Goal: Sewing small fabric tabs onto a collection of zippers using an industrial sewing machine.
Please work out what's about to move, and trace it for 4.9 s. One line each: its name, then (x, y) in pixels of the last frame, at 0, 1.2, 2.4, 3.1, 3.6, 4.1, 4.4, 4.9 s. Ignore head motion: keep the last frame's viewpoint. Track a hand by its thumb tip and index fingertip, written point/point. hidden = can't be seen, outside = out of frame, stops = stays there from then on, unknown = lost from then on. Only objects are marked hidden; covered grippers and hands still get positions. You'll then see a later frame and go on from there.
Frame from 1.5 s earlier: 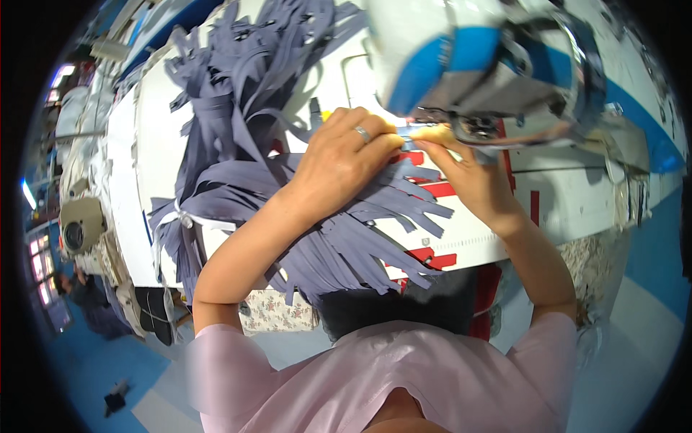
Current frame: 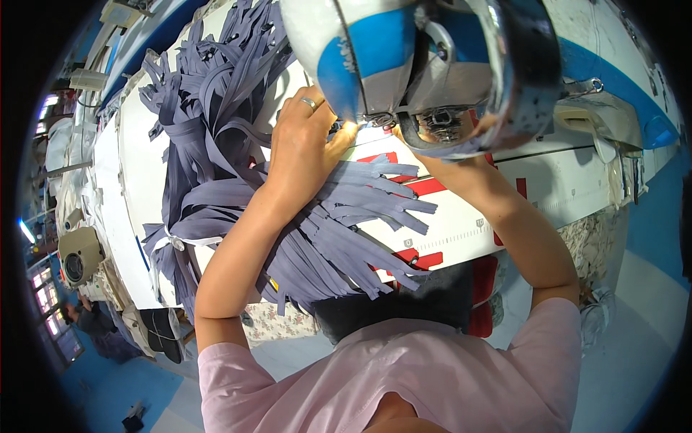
grey-purple zipper: hidden hidden hidden (379, 140) (365, 135) (373, 140) (371, 138) (370, 136)
left hand: (343, 131)/(333, 119) (341, 134)/(333, 119) (338, 130)/(329, 118) (356, 160)/(349, 145) (346, 137)/(334, 130) (360, 160)/(355, 143) (351, 167)/(359, 151) (360, 161)/(359, 145)
right hand: (398, 135)/(407, 126) (413, 126)/(401, 119) (405, 139)/(412, 124) (411, 152)/(415, 145) (410, 156)/(390, 132) (398, 148)/(400, 136) (397, 149)/(399, 136) (403, 148)/(397, 136)

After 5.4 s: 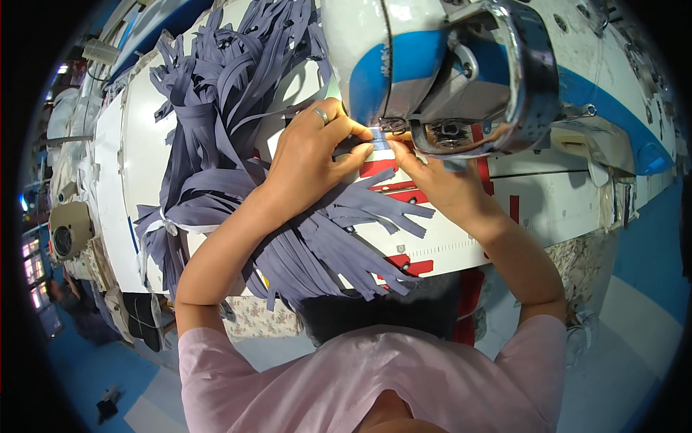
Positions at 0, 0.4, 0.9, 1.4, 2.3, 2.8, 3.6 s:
grey-purple zipper: (378, 137) (346, 133) (341, 135) (341, 130) (342, 131) (342, 131) (348, 125)
left hand: (362, 155)/(355, 140) (362, 139)/(359, 116) (359, 147)/(354, 124) (357, 140)/(355, 112) (358, 143)/(352, 118) (358, 142)/(352, 118) (336, 137)/(345, 110)
right hand: (402, 161)/(394, 135) (402, 141)/(398, 133) (406, 151)/(407, 139) (420, 134)/(398, 116) (423, 142)/(402, 127) (408, 155)/(404, 132) (407, 151)/(410, 142)

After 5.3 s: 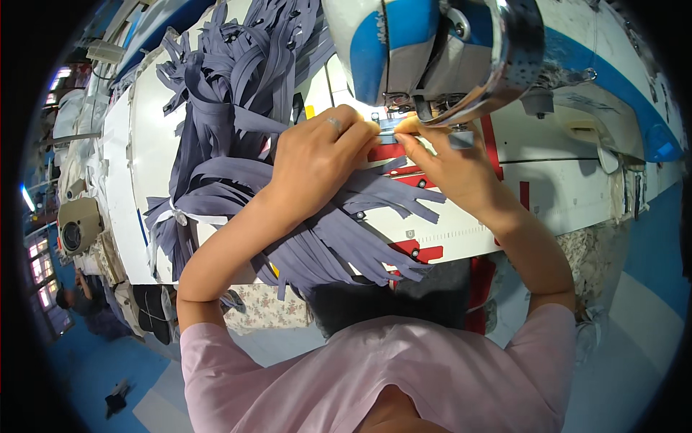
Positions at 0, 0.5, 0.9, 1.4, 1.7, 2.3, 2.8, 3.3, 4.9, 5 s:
grey-purple zipper: (387, 130) (391, 125) (354, 120) (353, 119) (354, 121) (352, 121) (352, 116) (354, 118) hidden hidden
left hand: (365, 146)/(368, 134) (374, 129)/(370, 122) (368, 120)/(360, 111) (363, 122)/(358, 109) (365, 125)/(360, 106) (362, 123)/(358, 108) (359, 124)/(352, 106) (362, 126)/(356, 107) (356, 126)/(346, 114) (358, 133)/(354, 118)
right hand: (420, 152)/(402, 129) (420, 133)/(418, 125) (419, 132)/(408, 113) (418, 128)/(415, 115) (422, 136)/(415, 124) (428, 129)/(416, 117) (426, 127)/(417, 118) (426, 132)/(412, 115) (408, 137)/(411, 121) (408, 134)/(412, 124)

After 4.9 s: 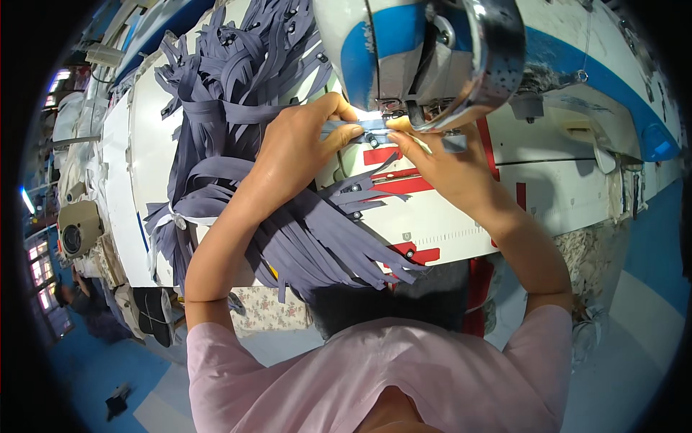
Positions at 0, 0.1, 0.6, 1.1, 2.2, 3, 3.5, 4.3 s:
grey-purple zipper: (372, 128) (372, 128) (371, 127) (385, 130) (349, 124) (347, 123) (349, 121) (352, 120)
left hand: (353, 130)/(343, 117) (355, 137)/(350, 121) (356, 128)/(352, 122) (372, 139)/(365, 129) (360, 126)/(357, 107) (362, 129)/(363, 101) (358, 126)/(358, 101) (357, 126)/(356, 100)
right hand: (404, 140)/(407, 124) (404, 137)/(408, 127) (411, 141)/(408, 128) (411, 141)/(411, 129) (420, 130)/(412, 127) (423, 129)/(411, 124) (425, 135)/(414, 130) (418, 133)/(417, 131)

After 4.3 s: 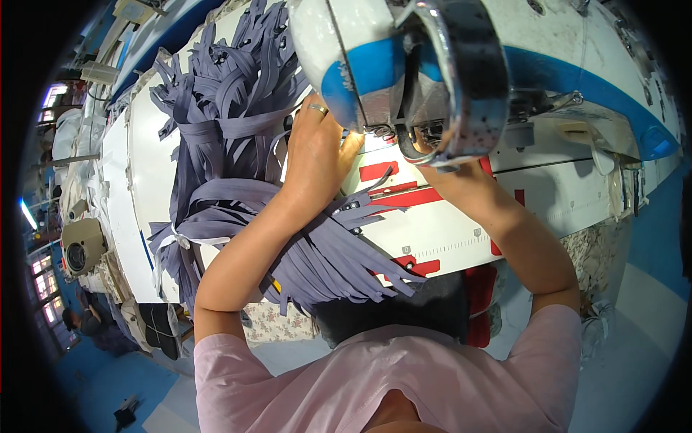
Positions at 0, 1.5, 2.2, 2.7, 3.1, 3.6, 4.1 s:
grey-purple zipper: hidden (374, 164) (363, 155) (374, 155) (382, 156) (385, 152) (380, 143)
left hand: (351, 140)/(349, 114) (341, 175)/(346, 155) (346, 171)/(336, 165) (359, 169)/(360, 154) (363, 162)/(367, 151) (371, 161)/(369, 152) (365, 146)/(354, 140)
right hand: (412, 144)/(411, 142) (410, 157)/(412, 152) (390, 172)/(393, 163) (386, 166)/(396, 160) (407, 165)/(415, 155) (415, 160)/(416, 148) (408, 152)/(406, 138)

